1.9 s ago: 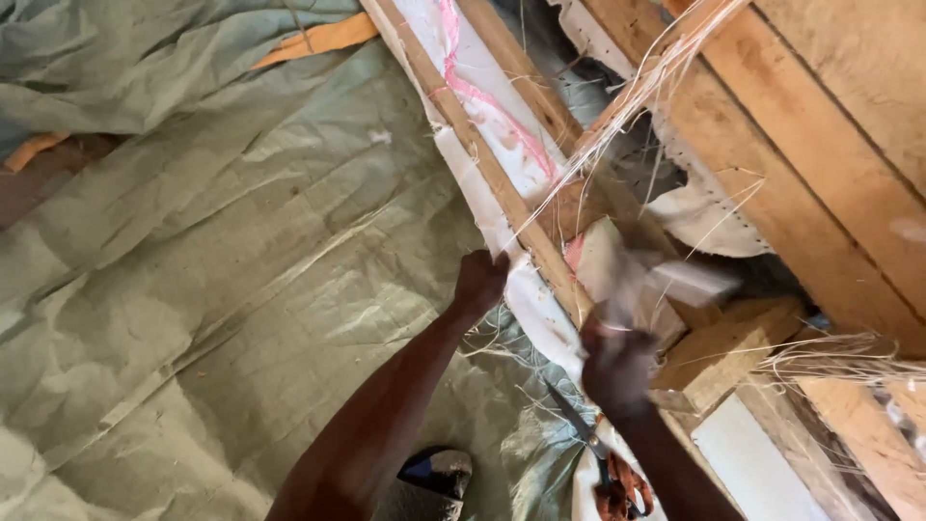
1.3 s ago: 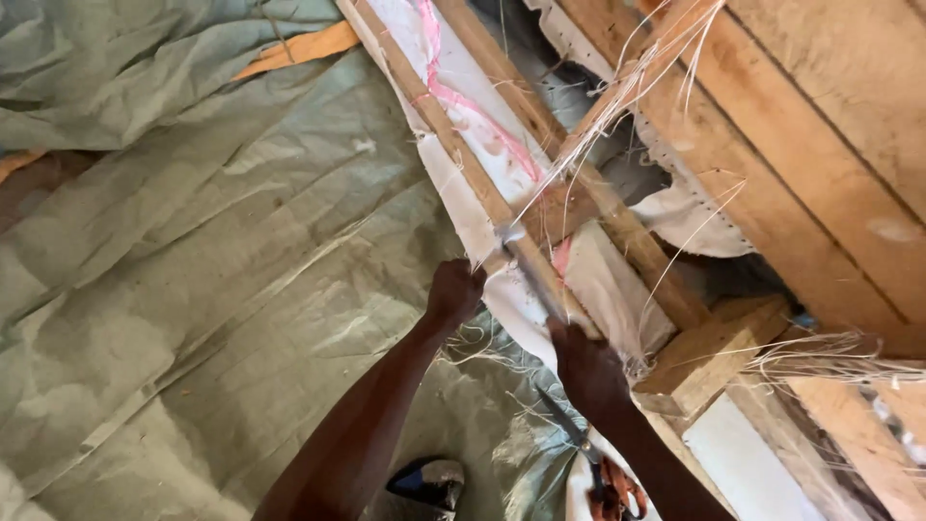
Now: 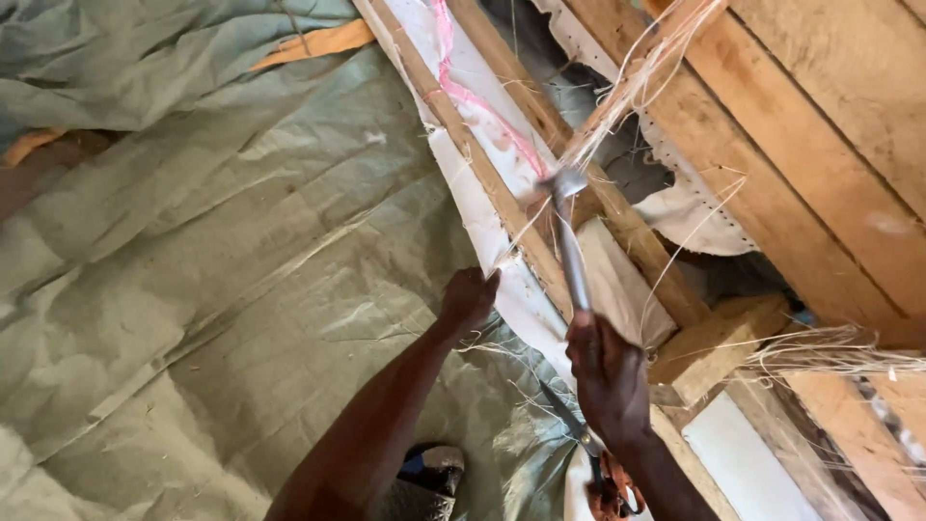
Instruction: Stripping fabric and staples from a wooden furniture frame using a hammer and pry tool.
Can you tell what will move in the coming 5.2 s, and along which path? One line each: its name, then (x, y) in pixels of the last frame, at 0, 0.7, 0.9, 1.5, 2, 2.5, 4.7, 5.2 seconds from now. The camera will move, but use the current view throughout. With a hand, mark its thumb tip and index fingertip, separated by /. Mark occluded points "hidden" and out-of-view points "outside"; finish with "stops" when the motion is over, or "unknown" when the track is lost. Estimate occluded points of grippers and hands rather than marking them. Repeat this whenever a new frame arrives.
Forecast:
metal tack hammer: (572, 260) (484, 220) (410, 242) (509, 304) (547, 309) (540, 304) hidden (479, 194)
white upholstery fabric: (506, 275) (478, 245) (495, 253) (491, 256) (501, 268) (497, 267) (472, 210) (472, 210)
left hand: (485, 292)/(497, 268) (491, 267)/(479, 285) (493, 266)/(483, 285) (482, 288)/(478, 291) (480, 277)/(475, 296) (472, 294)/(467, 299) unknown
right hand: (582, 318)/(570, 350) (506, 288)/(518, 300) (458, 305)/(488, 309) (535, 352)/(540, 338) (558, 362)/(547, 338) (548, 356)/(557, 348) (538, 346)/(532, 347) (512, 210)/(515, 206)

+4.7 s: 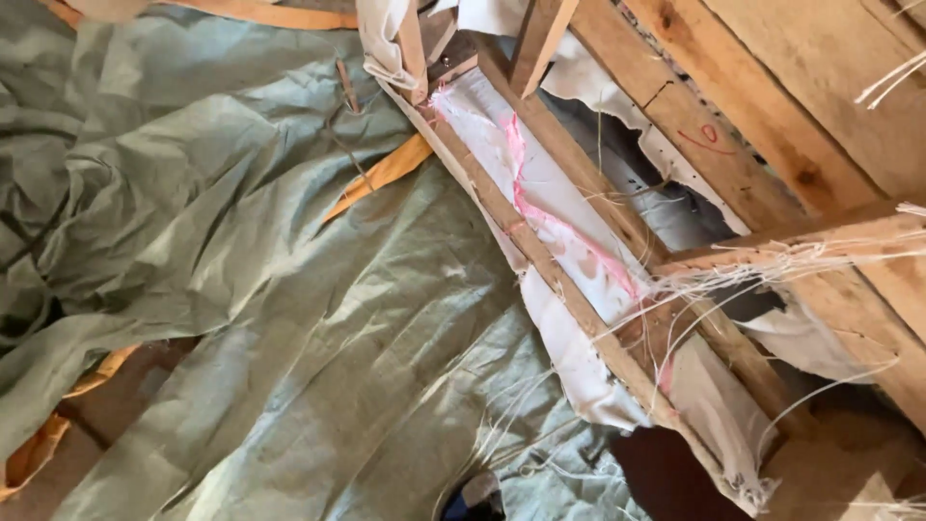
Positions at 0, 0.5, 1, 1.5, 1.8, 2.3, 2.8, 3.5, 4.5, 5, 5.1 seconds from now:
metal tack hammer: hidden (566, 340) (620, 321) (622, 307) (648, 295) (581, 336) (575, 320) (620, 327) (643, 358) (609, 316) (615, 324)
white upholstery fabric: (579, 362) (579, 362) (579, 362) (579, 362) (560, 358) (564, 363) (561, 346) (566, 357) (561, 354) (569, 355) (570, 358)
right hand: (644, 458)/(638, 459) (605, 355)/(606, 349) (665, 351)/(647, 372) (627, 364)/(664, 397) (646, 361)/(647, 378) (602, 369)/(620, 399) (587, 350)/(614, 369) (632, 381)/(626, 364) (628, 387)/(639, 385) (633, 374)/(639, 370) (629, 393)/(614, 394)

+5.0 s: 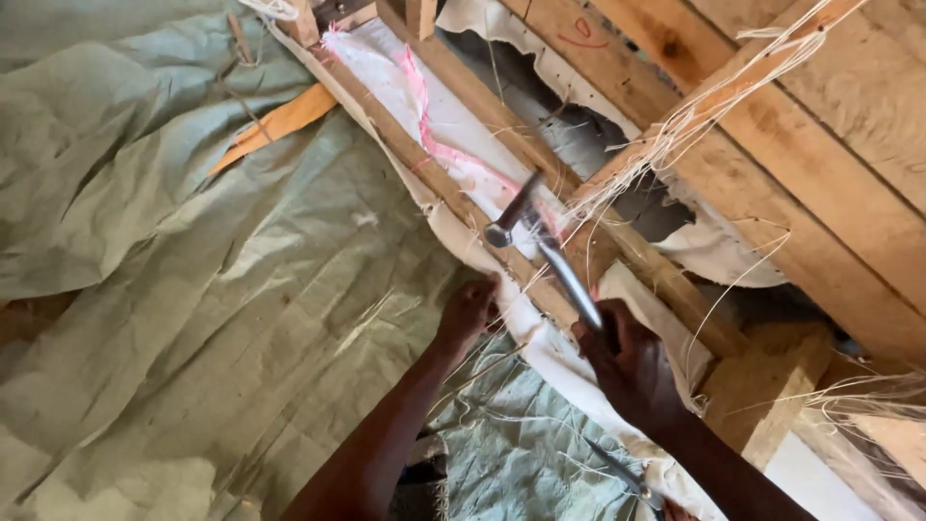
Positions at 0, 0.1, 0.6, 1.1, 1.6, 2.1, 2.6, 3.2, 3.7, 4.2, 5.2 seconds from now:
metal tack hammer: (558, 268) (565, 277) (538, 314) (533, 312) (541, 313) (536, 274) (524, 253) (518, 270) (577, 285) (576, 300) (566, 266)
white upholstery fabric: (515, 310) (516, 313) (506, 321) (504, 317) (508, 313) (503, 308) (501, 312) (493, 306) (499, 306) (499, 302) (504, 308)
left hand: (497, 280)/(502, 294) (506, 274)/(500, 308) (486, 298)/(486, 332) (481, 306)/(474, 337) (471, 332)/(463, 341) (472, 271)/(470, 299) (471, 279)/(465, 307) (460, 277)/(454, 290) (469, 268)/(470, 302) (466, 269)/(461, 306) (463, 250)/(469, 283)
right hand: (581, 329)/(586, 325) (575, 349)/(560, 350) (561, 351)/(584, 394) (561, 361)/(570, 393) (575, 360)/(594, 397) (559, 326)/(572, 369) (555, 306)/(554, 339) (545, 315)/(559, 357) (580, 337)/(580, 375) (575, 343)/(581, 369) (580, 325)/(576, 360)

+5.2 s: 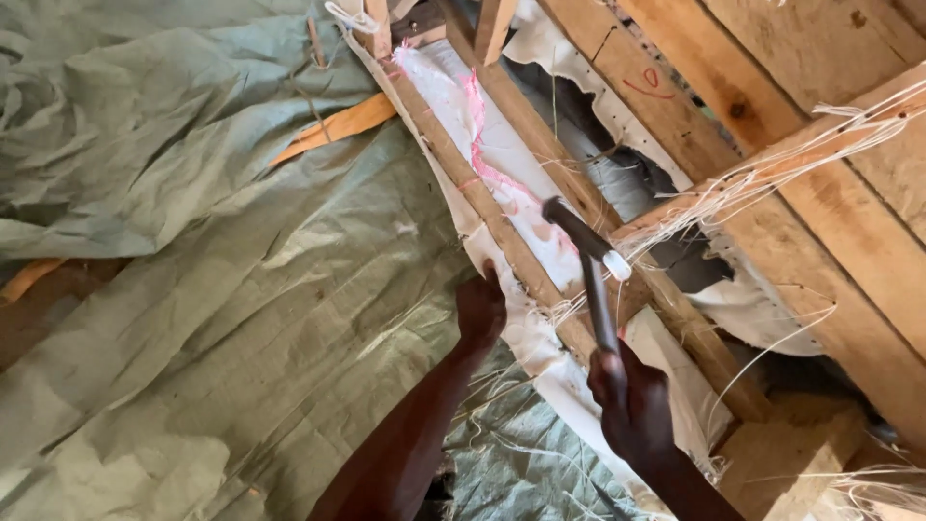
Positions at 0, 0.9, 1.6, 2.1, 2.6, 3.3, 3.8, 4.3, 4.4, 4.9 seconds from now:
metal tack hammer: (598, 297) (573, 314) (547, 494) (533, 509) stops
orange-handled scissors: hidden hidden hidden outside (625, 477) (582, 356) (581, 343) (559, 331) (563, 324) (514, 318)
left hand: (493, 268)/(494, 300) (484, 266)/(483, 310) (482, 268)/(475, 306) (485, 270)/(478, 287) (489, 272)/(481, 289) (510, 288)/(478, 311) (506, 288)/(477, 310) (506, 286)/(475, 310) (505, 296)/(482, 308) (509, 282)/(476, 318)
right hand: (611, 357)/(600, 392) (597, 368)/(586, 366) outside outside unknown

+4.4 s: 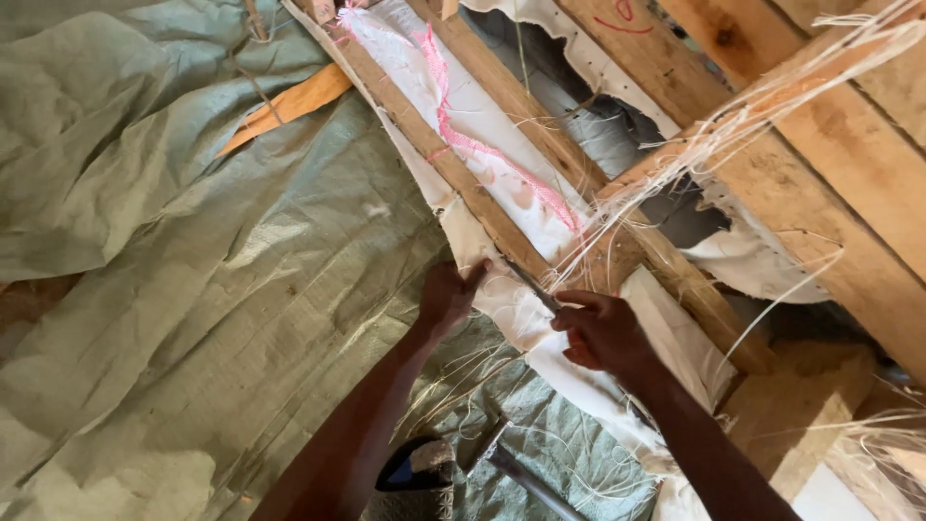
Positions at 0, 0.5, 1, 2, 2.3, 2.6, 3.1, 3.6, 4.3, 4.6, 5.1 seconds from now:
orange-handled scissors: (550, 302) (496, 307) (534, 314) (564, 341) (562, 327) (555, 317) (554, 325) (513, 339) (503, 356) (505, 353) (553, 326)
white upholstery fabric: (503, 304) (513, 289) (497, 304) (527, 327) (526, 326) (525, 324) (523, 324) (494, 282) (498, 276) (503, 276) (515, 317)
left hand: (493, 272)/(470, 286) (494, 259)/(464, 299) (484, 253)/(478, 274) (518, 304)/(510, 324) (517, 306)/(506, 322) (519, 294)/(501, 333) (511, 293)/(505, 335) (515, 290)/(507, 336) (530, 292)/(513, 312) (542, 296)/(508, 308) (506, 290)/(491, 310)
right hand: (560, 321)/(555, 300) (470, 324)/(496, 300) (532, 339)/(529, 308) (565, 356)/(560, 329) (567, 334)/(560, 312) (549, 311)/(549, 301) (544, 352)/(546, 328) (493, 338)/(511, 315) (503, 347)/(524, 301) (505, 355)/(522, 311) (555, 321)/(549, 302)

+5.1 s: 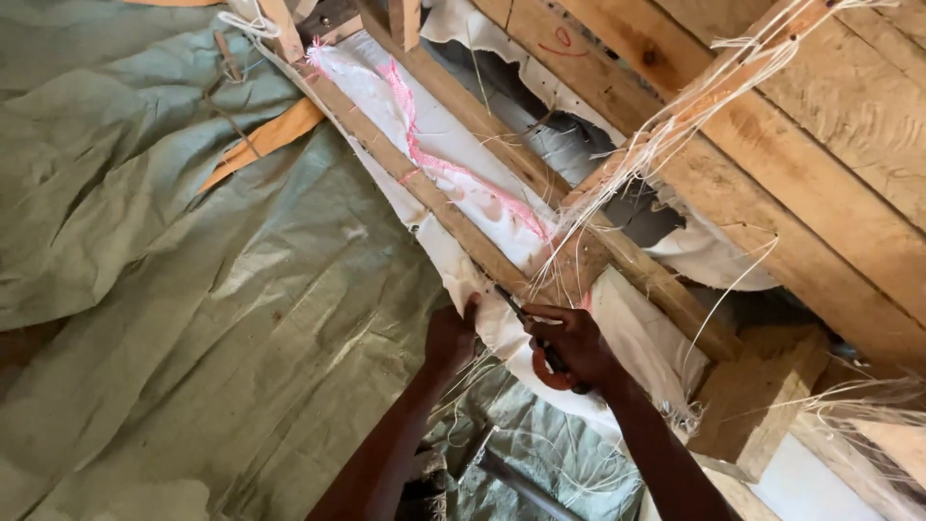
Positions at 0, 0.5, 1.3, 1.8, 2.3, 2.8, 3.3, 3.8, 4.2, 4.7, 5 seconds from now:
metal tack hammer: (524, 485) (524, 485) (524, 485) (524, 485) (516, 478) (567, 448) (580, 437) (575, 438) stops
orange-handled scissors: (532, 330) (506, 353) (488, 377) (525, 392) (630, 455) hidden hidden hidden hidden hidden hidden
white upholstery fabric: (495, 324) (476, 297) (463, 288) (492, 319) (506, 329) (497, 325) stops
left hand: (483, 298)/(472, 319) (491, 304)/(474, 343) (494, 294)/(471, 339) (484, 296)/(474, 349) (484, 303)/(481, 343) (476, 300)/(467, 349) stops
right hand: (532, 324)/(525, 307) (502, 308)/(493, 339) (495, 303)/(487, 345) (512, 339)/(518, 387) (535, 520)/(531, 483) (587, 480)/(602, 476) (602, 477)/(617, 481) (595, 473)/(611, 484) (594, 471)/(612, 484) (589, 469)/(606, 482) (585, 468)/(606, 483)

